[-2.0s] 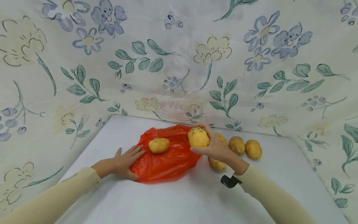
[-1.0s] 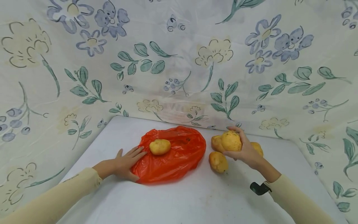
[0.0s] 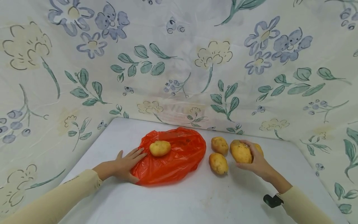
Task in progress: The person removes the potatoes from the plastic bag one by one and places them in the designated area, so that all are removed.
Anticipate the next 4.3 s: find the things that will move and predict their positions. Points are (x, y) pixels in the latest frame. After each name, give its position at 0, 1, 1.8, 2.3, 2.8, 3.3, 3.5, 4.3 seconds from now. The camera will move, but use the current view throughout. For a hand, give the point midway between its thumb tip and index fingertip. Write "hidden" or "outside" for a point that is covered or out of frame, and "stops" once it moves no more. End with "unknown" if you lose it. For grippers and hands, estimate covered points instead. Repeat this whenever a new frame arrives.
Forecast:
speckled yellow potato: (242, 153) (241, 162) (241, 165) stops
right hand: (228, 150) (228, 159) (228, 162) stops

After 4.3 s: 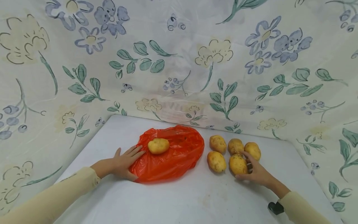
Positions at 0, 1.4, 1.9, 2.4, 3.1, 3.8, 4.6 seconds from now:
right hand: (228, 161) (255, 144) unknown

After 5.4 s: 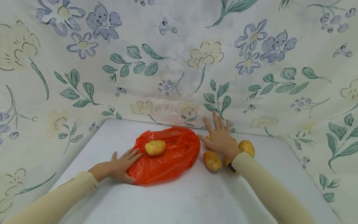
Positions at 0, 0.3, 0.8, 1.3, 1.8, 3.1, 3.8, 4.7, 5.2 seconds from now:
smooth yellow potato: (156, 147) (156, 147) (156, 147) (156, 147) (156, 147) (156, 147) (154, 151) (151, 156) (152, 158)
right hand: (193, 126) (183, 124) unknown

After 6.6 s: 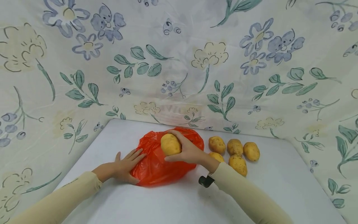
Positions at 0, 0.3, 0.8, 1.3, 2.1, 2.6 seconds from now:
smooth yellow potato: (171, 145) (186, 141) (216, 142) (243, 151) (256, 167) (256, 170)
right hand: (157, 143) (172, 138) (203, 139) (228, 147) (242, 163) (243, 167)

